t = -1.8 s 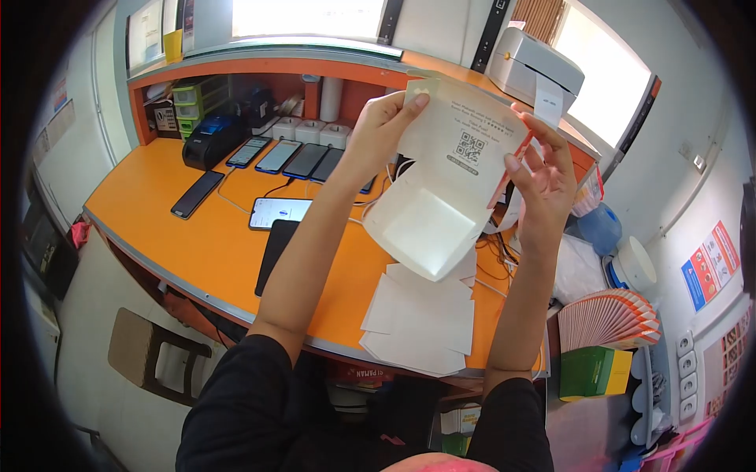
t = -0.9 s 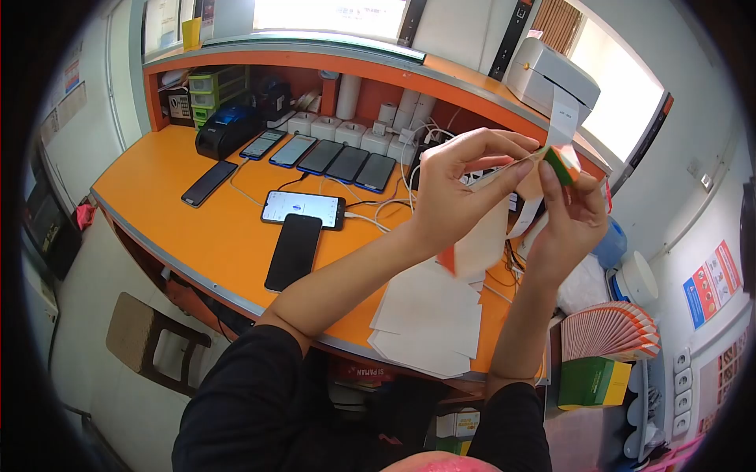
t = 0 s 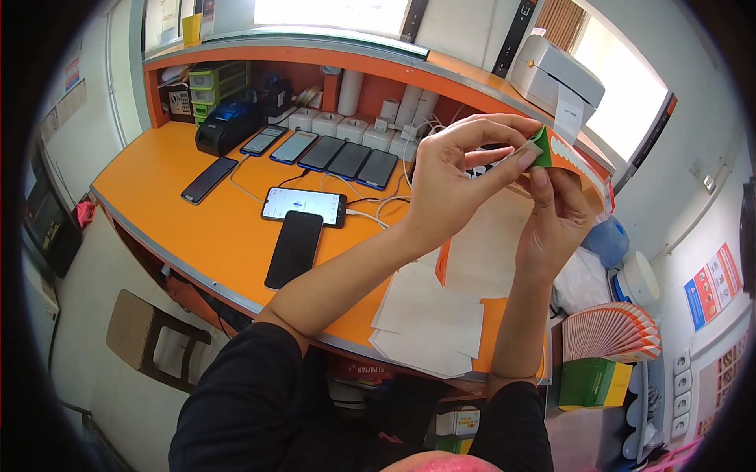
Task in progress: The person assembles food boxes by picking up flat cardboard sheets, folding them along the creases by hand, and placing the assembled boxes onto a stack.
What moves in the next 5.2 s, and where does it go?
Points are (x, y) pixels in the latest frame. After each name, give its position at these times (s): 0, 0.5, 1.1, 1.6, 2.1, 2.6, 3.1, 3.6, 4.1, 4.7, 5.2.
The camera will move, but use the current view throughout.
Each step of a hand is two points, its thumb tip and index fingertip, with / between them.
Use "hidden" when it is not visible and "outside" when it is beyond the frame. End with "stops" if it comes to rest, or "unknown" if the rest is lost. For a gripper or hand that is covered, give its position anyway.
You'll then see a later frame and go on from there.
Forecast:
green, yellow and orange cardboard food box: (506, 210) (503, 210) (504, 213) (503, 225) (508, 224) (504, 220) (493, 215) (495, 233) (477, 239) (494, 191) (516, 178)
left hand: (528, 158)/(529, 146) (529, 160)/(530, 145) (534, 177)/(533, 166) (534, 163)/(550, 161) (535, 188)/(549, 166) (543, 201)/(543, 165) (507, 122)/(507, 107) (482, 100)/(525, 113) (509, 130)/(515, 150) (497, 115)/(508, 135) (498, 141)/(478, 174)
right hand: (539, 175)/(540, 157) (545, 171)/(538, 158) (545, 183)/(552, 167) (545, 211)/(545, 163) (552, 201)/(542, 155) (546, 197)/(534, 152) (598, 187)/(587, 177) (595, 174)/(550, 151) (560, 180)/(530, 178) (558, 178)/(531, 190) (551, 181)/(536, 195)

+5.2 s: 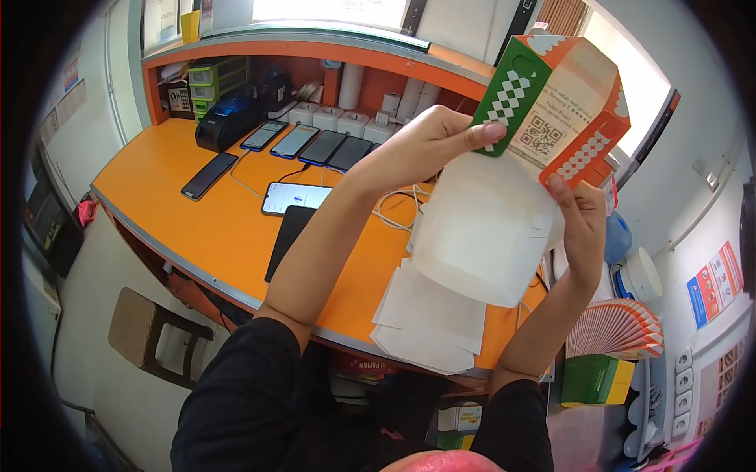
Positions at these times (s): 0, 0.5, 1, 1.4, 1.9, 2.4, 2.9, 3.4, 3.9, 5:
green, yellow and orange cardboard food box: (520, 171) (562, 125) (537, 132) (551, 217) (565, 378) (640, 402) (604, 375) (594, 373) (585, 381) (585, 381)
left hand: (502, 133)/(481, 167) (507, 121)/(495, 122) (489, 102)/(508, 125) (519, 166)/(538, 181) (567, 320)/(572, 347) (492, 283)/(518, 283) (363, 278)/(375, 279) (374, 296)/(382, 292) (382, 311)/(386, 289) (395, 295)/(382, 249)
right hand: (556, 175)/(540, 189) (574, 156)/(576, 157) (541, 190)/(531, 154) (574, 193)/(575, 161) (641, 331)/(603, 313) (663, 389)/(664, 377) (632, 354)/(631, 353) (626, 352)/(632, 358) (492, 343)/(506, 332) (482, 324)/(475, 316)

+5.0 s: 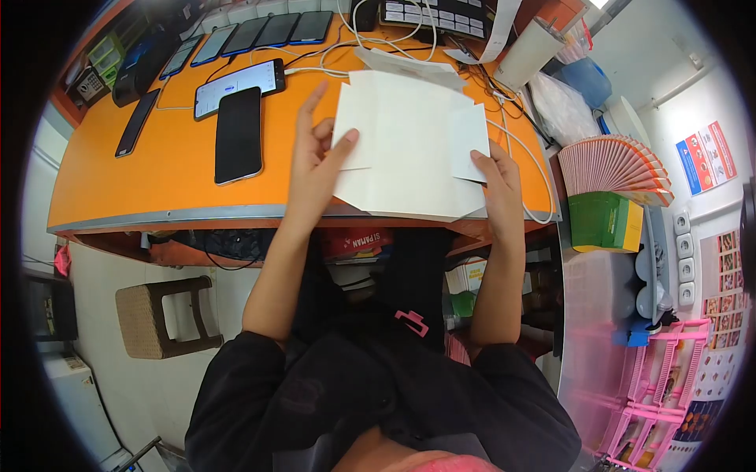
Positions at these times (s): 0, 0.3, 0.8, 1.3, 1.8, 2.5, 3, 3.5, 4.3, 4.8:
green, yellow and orange cardboard food box: (408, 124) (369, 115) (368, 118) (291, 108) (289, 108) (304, 94) (253, 116) (321, 91) (264, 158) (241, 178)
left hand: (358, 133)/(328, 87) (379, 216)/(369, 167) (336, 184)/(339, 194) (328, 183)/(331, 185) (347, 213)/(345, 189) (360, 213)/(351, 186) (359, 208)/(337, 171) (352, 219)/(352, 209) (236, 193)/(244, 155) (284, 195)/(258, 167)
right hand: (473, 150)/(462, 143) (428, 156)/(418, 149) (392, 168)/(395, 177) (353, 208)/(369, 205) (365, 206)/(382, 207) (368, 205)/(379, 202) (351, 243)/(362, 184) (352, 209)/(391, 146) (336, 225)/(322, 227) (351, 213)/(351, 196)

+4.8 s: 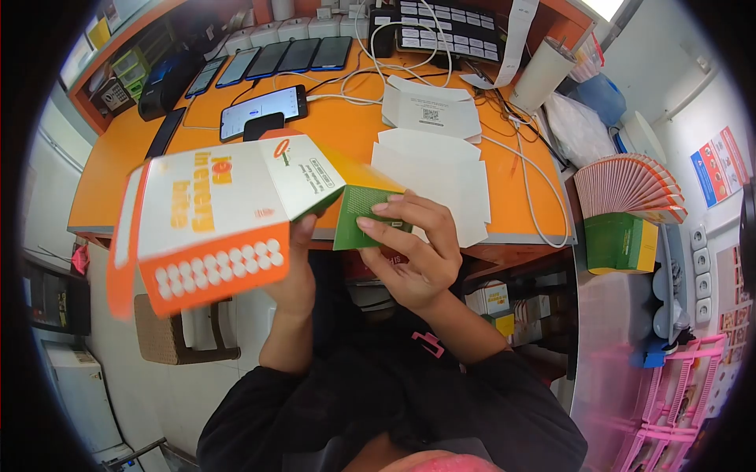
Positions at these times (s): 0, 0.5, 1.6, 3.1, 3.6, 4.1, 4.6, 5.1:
green, yellow and orange cardboard food box: (266, 201) (286, 231) (292, 247) (281, 214) (277, 237) (276, 282) (265, 217) (417, 125)
left hand: (306, 220)/(281, 193) (350, 232)/(338, 205) (320, 213)/(300, 182) (321, 225)/(303, 194) (313, 228)/(303, 194) (313, 229)/(313, 197) (293, 239)/(302, 215) (318, 190)/(320, 171)
right hand: (368, 239)/(367, 224) (382, 236)/(393, 232) (360, 247)/(371, 220) (374, 236)/(379, 224) (376, 238)/(388, 239) (364, 248)/(369, 230) (334, 268)/(313, 234) (449, 192)/(469, 144)

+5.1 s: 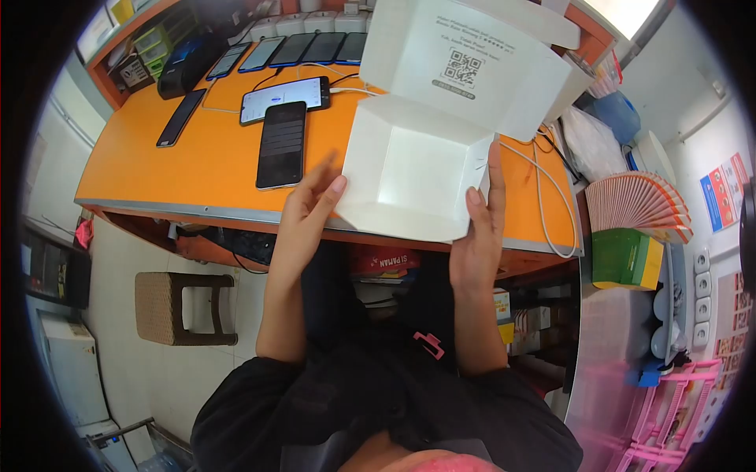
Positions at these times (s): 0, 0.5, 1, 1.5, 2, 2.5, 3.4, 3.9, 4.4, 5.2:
green, yellow and orange cardboard food box: (443, 124) (412, 116) (458, 152) (477, 163) (471, 153) (481, 156) (476, 170) (489, 214) (504, 238) (514, 245)
left hand: (340, 179)/(342, 161) (371, 179)/(384, 177) (395, 201)/(394, 184) (397, 202)/(394, 182) (396, 203)/(389, 193) (408, 209)/(400, 202) (424, 182)/(417, 159) (416, 197)/(418, 173) (426, 208)/(425, 194) (428, 214)/(435, 203)
right hand: (469, 191)/(490, 147) (437, 214)/(456, 173) (421, 196)/(425, 189) (412, 195)/(415, 187) (412, 208)/(413, 193) (424, 206)/(425, 189) (420, 210)/(430, 177) (449, 214)/(476, 191) (477, 221)/(491, 212) (476, 222)/(488, 214)

